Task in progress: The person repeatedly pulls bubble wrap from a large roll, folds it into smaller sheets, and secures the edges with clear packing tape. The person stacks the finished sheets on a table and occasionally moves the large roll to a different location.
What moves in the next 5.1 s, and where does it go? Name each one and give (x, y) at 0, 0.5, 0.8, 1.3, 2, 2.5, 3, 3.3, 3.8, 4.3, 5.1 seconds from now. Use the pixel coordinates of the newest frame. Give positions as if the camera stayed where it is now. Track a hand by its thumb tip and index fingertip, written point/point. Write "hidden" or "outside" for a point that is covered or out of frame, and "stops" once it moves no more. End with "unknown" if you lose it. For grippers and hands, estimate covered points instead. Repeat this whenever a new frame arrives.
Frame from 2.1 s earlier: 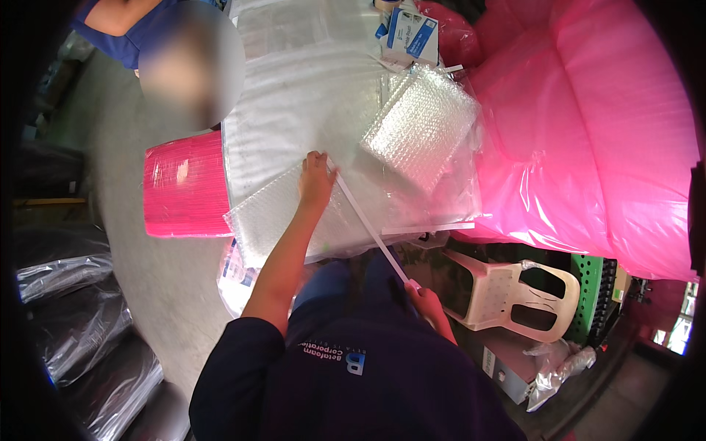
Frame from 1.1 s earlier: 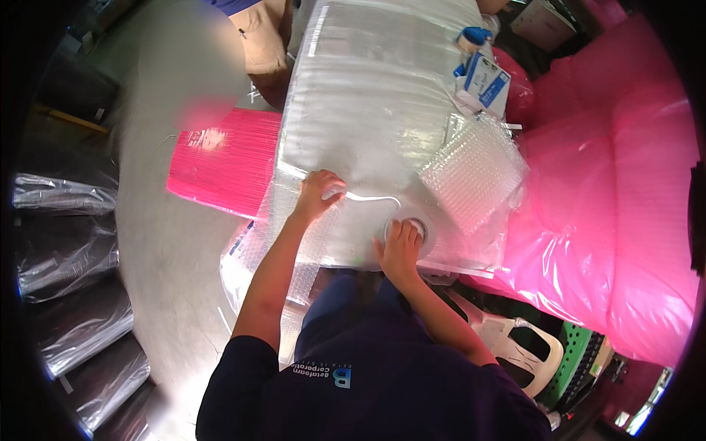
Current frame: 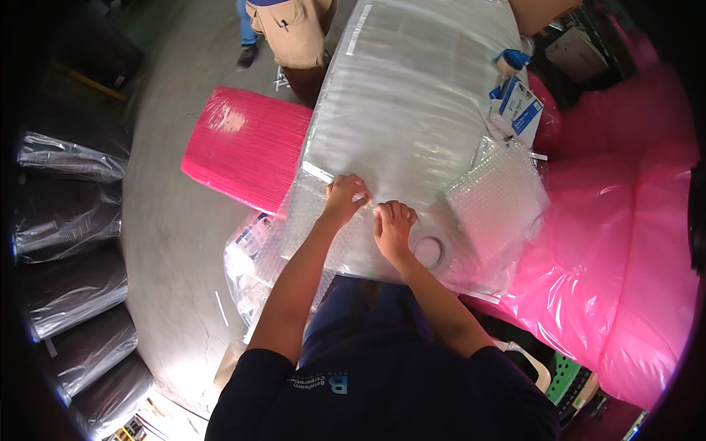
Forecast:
white tape roll: (428, 252) (428, 252) (428, 252) (428, 252) (428, 252) (431, 259) (454, 294) (443, 305) (450, 312) hidden hidden
clear bubble wrap pouch: (319, 230) (339, 210) (389, 164) (404, 166) (393, 170) (393, 170) hidden hidden hidden hidden hidden
clear bubble wrap pouch: (496, 201) (496, 201) (496, 201) (496, 201) (504, 202) (349, 198) (368, 235) (366, 229) stops
left hand: (366, 201)/(367, 194) (344, 214)/(340, 194) (388, 169)/(383, 156) (397, 152)/(397, 148) (471, 205)/(470, 180) (293, 191)/(298, 179) (350, 219)/(350, 198) (447, 283)/(453, 272) (409, 189)/(408, 185) (401, 181)/(401, 178) (399, 182)/(400, 179)
right hand: (376, 217)/(377, 209) (398, 261)/(411, 240) (396, 262)/(408, 242) (396, 265)/(404, 243) (394, 263)/(403, 241) (410, 277)/(419, 256) (441, 315)/(466, 270) (436, 327)/(454, 279) (445, 308)/(454, 286) (432, 297)/(435, 275) (432, 289)/(430, 272)

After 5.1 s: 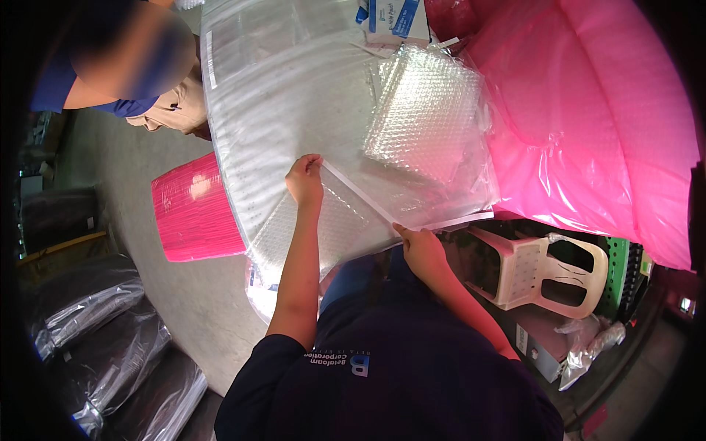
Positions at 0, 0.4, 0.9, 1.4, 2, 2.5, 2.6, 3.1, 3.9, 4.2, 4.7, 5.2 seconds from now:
clear bubble wrap pouch: (311, 224) (311, 224) (311, 223) (312, 224) (294, 233) (292, 232) (292, 233) (288, 234) (289, 231) (289, 233) (265, 177) (264, 156)
left hand: (317, 162)/(316, 158) (319, 159)/(315, 155) (357, 188)/(322, 163) (384, 209)/(343, 173) (337, 209)/(336, 199) (344, 207)/(342, 199) (344, 207)/(342, 199) (344, 207)/(343, 200) (346, 204)/(343, 196) (348, 208)/(342, 196) (324, 172)/(309, 146) (384, 148)/(373, 133)
right hand: (407, 240)/(397, 225) (407, 238)/(397, 223) (407, 237)/(397, 223) (405, 237)/(395, 223) (359, 225)/(357, 213) (356, 203)/(357, 194) (353, 204)/(356, 190) (349, 206)/(348, 198) (351, 202)/(354, 200) (358, 195)/(359, 190) (359, 235)/(344, 209) (376, 232)/(367, 214)

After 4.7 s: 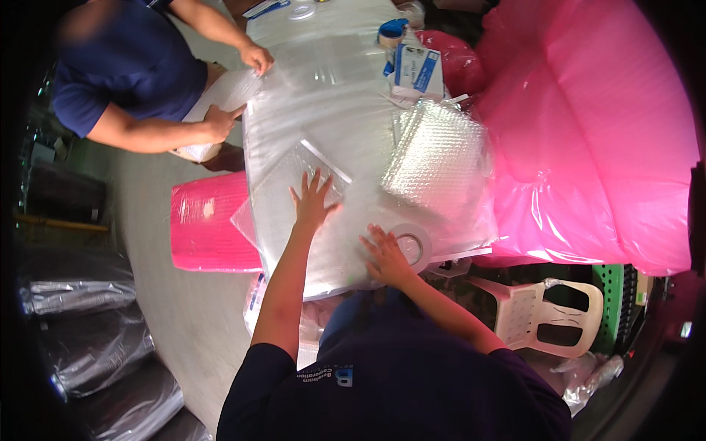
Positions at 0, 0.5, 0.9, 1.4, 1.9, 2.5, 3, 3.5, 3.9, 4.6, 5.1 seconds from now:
white tape roll: (407, 250) (407, 250) (407, 250) (416, 252) (398, 293) hidden hidden hidden (423, 256) (408, 243) (408, 243)
clear bubble wrap pouch: (291, 200) (292, 178) stops
clear bubble wrap pouch: (436, 158) (442, 165) (330, 229) (327, 253) (327, 253) (327, 253) (327, 253) (330, 257) (307, 254) (298, 255) (300, 255)
left hand: (343, 204)/(333, 179) (399, 187)/(391, 174) (269, 235)/(277, 216) (384, 248)/(391, 240) (350, 224)/(348, 210) (345, 213)/(346, 197) (349, 212)/(345, 196) (376, 265)/(377, 250) (359, 254)/(365, 246) (363, 247)/(365, 243) (365, 248)/(367, 246)
right hand: (369, 263)/(359, 237) (385, 262)/(379, 243) (397, 277)/(384, 265) (396, 268)/(386, 254) (398, 276)/(393, 256) (401, 294)/(389, 275) (399, 290)/(391, 273) (401, 284)/(393, 269) (385, 253)/(387, 242) (376, 249)/(373, 244) (371, 246)/(373, 244)

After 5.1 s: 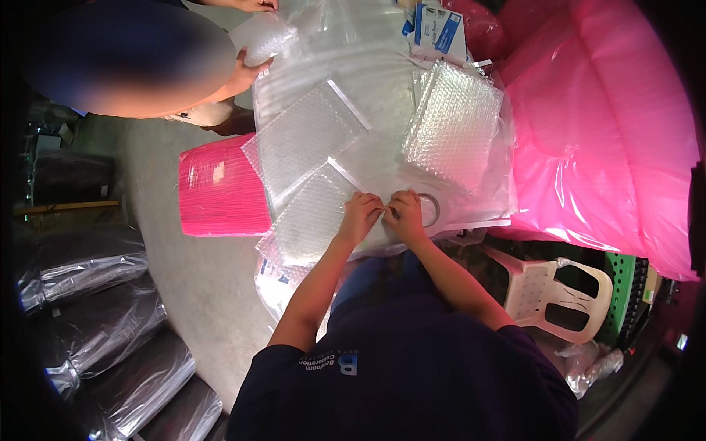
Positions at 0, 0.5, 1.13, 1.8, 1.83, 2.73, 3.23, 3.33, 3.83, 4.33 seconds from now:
white tape roll: (425, 209) (425, 209) (425, 209) (425, 209) (425, 209) (419, 210) (433, 228) (447, 251) hidden hidden
clear bubble wrap pouch: (312, 217) (308, 220) (301, 192) (305, 138) stops
clear bubble wrap pouch: (453, 126) (453, 126) (453, 126) (462, 126) (463, 125) (319, 233) stops
left hand: (381, 211)/(383, 209) (378, 241)/(381, 225) (318, 230)/(317, 190) (442, 139)/(414, 123) (447, 143)/(419, 126) (276, 231)/(273, 216) (394, 206)/(395, 204) (382, 203)/(380, 201) (339, 181)/(339, 178) (342, 179)/(335, 170)
right hand: (387, 209)/(389, 207) (390, 211)/(389, 202) (389, 213)/(386, 200) (416, 210)/(415, 187) (417, 211)/(416, 187) (430, 196)/(433, 180) (448, 237)/(451, 225) (438, 244)/(442, 235) (409, 264)/(399, 246) (407, 266)/(395, 249)

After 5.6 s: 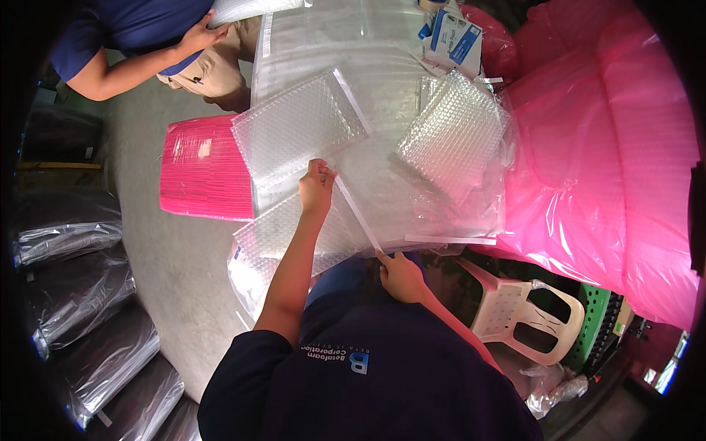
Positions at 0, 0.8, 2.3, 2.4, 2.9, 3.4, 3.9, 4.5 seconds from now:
clear bubble wrap pouch: (303, 229) (305, 232) (307, 225) (307, 225) (298, 231) (309, 114) stops
clear bubble wrap pouch: (455, 131) (455, 131) (455, 131) (455, 131) (455, 131) (455, 131) (462, 133) (406, 148)
left hand: (333, 173)/(325, 166) (360, 219)/(340, 183) (373, 223)/(374, 208) (373, 227)/(375, 210) (359, 236)/(358, 215) (335, 121)/(342, 85) (448, 167)/(426, 134) (388, 137)/(382, 129)
right hand: (383, 269)/(380, 251) (385, 268)/(381, 253) (386, 211)/(388, 208) (385, 213)/(388, 209) (392, 208)/(392, 203) (389, 209)/(389, 204) (380, 216)/(382, 203) (384, 212)/(387, 210)

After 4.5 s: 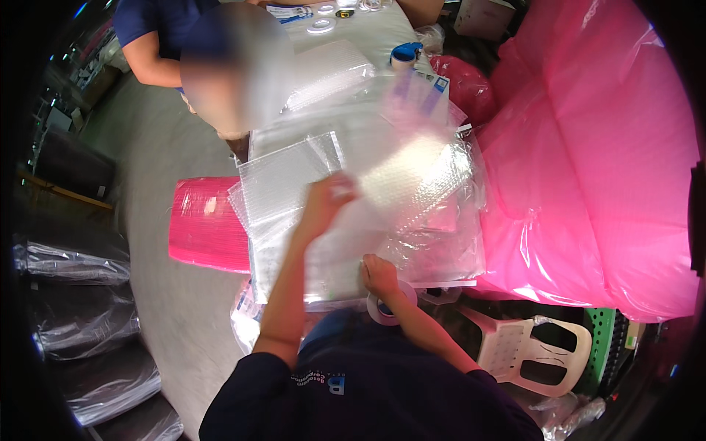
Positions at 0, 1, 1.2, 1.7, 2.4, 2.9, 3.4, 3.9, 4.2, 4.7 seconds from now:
white tape roll: (390, 303) (394, 300) (393, 302) hidden hidden hidden (452, 367) (458, 379) (443, 375) (434, 376)
clear bubble wrap pouch: (370, 204) (306, 269) stops
left hand: (354, 196)/(348, 189) (385, 281)/(380, 270) (388, 279)/(381, 269) (381, 278)/(382, 273) (377, 277)/(377, 271) (366, 280)/(372, 275) (333, 253)/(339, 238) (339, 233)/(335, 213) (338, 229)/(331, 209) (338, 228)/(326, 206)
right hand: (363, 264)/(366, 262) (371, 282)/(365, 256) (401, 284)/(409, 265) (387, 304)/(390, 291) (370, 303)/(374, 293) (357, 313)/(358, 305) (434, 350)/(439, 349) (438, 366)/(441, 371) (428, 366)/(431, 371) (422, 367)/(427, 373)

